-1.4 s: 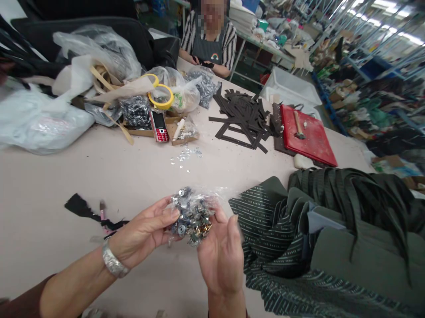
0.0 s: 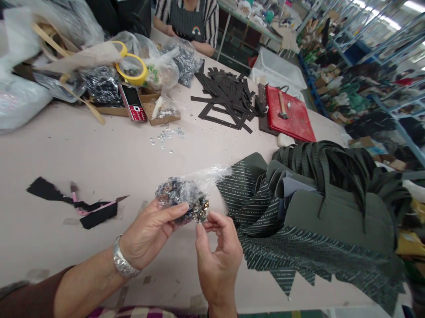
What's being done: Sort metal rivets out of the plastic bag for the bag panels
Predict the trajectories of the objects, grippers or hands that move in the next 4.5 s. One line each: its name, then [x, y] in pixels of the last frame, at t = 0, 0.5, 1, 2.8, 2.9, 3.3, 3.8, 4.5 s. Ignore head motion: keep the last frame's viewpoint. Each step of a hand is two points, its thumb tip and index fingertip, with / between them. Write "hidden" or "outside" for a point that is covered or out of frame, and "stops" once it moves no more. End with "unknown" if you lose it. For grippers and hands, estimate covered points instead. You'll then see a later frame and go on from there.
clear plastic bag of metal rivets: [183, 199] [179, 199] [174, 195] [167, 202] [173, 203] stops
left hand: [191, 202]/[190, 193] [187, 203]/[187, 195] [172, 195]/[173, 190] unknown
right hand: [205, 227]/[209, 215] [197, 222]/[198, 210] [197, 204]/[200, 197] [172, 196]/[168, 189] stops

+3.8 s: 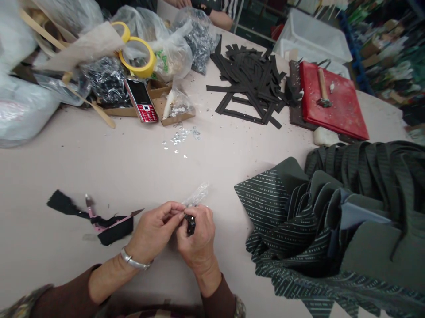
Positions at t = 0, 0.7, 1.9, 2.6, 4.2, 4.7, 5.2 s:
round metal rivet: hidden hidden [350, 262] [345, 258] [359, 267] [247, 260] [201, 244]
left hand: [184, 214]/[185, 212] [182, 216]/[184, 217] [340, 261]/[349, 260] [354, 263]/[336, 248] [381, 273]/[335, 254] [257, 275]/[238, 258] [165, 255]/[164, 249]
right hand: [188, 221]/[184, 216] [191, 219]/[186, 213] [288, 278]/[277, 265] [290, 287]/[287, 283] [349, 282]/[356, 272] [250, 262]/[252, 261] [197, 248]/[202, 237]

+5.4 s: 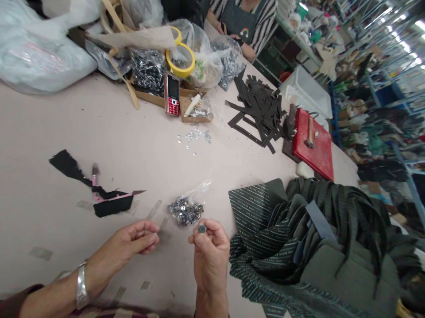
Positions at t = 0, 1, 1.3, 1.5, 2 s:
left hand: [165, 233]/[159, 232] [167, 222]/[169, 221] [188, 211]/[192, 206] [187, 209]/[190, 208] [185, 207]/[193, 207]
right hand: [200, 235]/[206, 225] [194, 221]/[195, 217] [203, 225]/[202, 220] [200, 227]/[201, 222] [193, 225]/[195, 220]

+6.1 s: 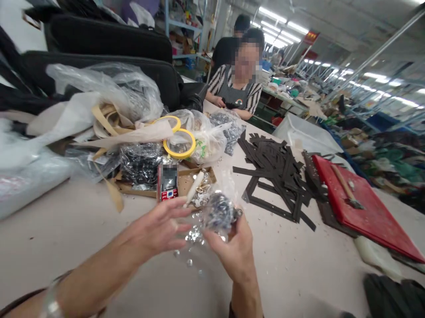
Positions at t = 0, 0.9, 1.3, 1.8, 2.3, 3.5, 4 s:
clear plastic bag of metal rivets: [220, 210] [214, 207] [213, 207] [212, 208] [212, 208] [211, 221] [210, 226]
right hand: [205, 228]/[216, 205] [223, 223]/[233, 208] [225, 222]/[235, 205] [225, 219]/[233, 207] [227, 220]/[234, 205] [223, 228]/[231, 206] [223, 229]/[228, 207]

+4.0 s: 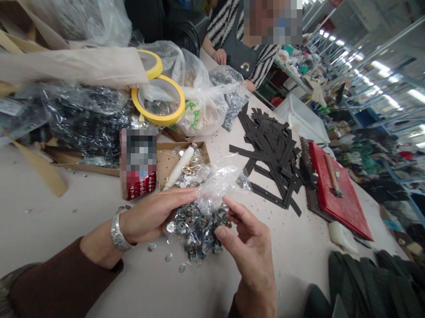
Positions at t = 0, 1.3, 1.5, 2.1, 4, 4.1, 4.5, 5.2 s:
clear plastic bag of metal rivets: [199, 225] [196, 227] [197, 226] [197, 223] hidden hidden hidden [215, 248]
small clump of metal rivets: hidden [230, 215] [230, 215] [243, 206] hidden hidden outside [242, 296]
right hand: [216, 228]/[226, 201] [240, 215]/[232, 198] [240, 213]/[232, 196] [256, 206]/[245, 192] unknown

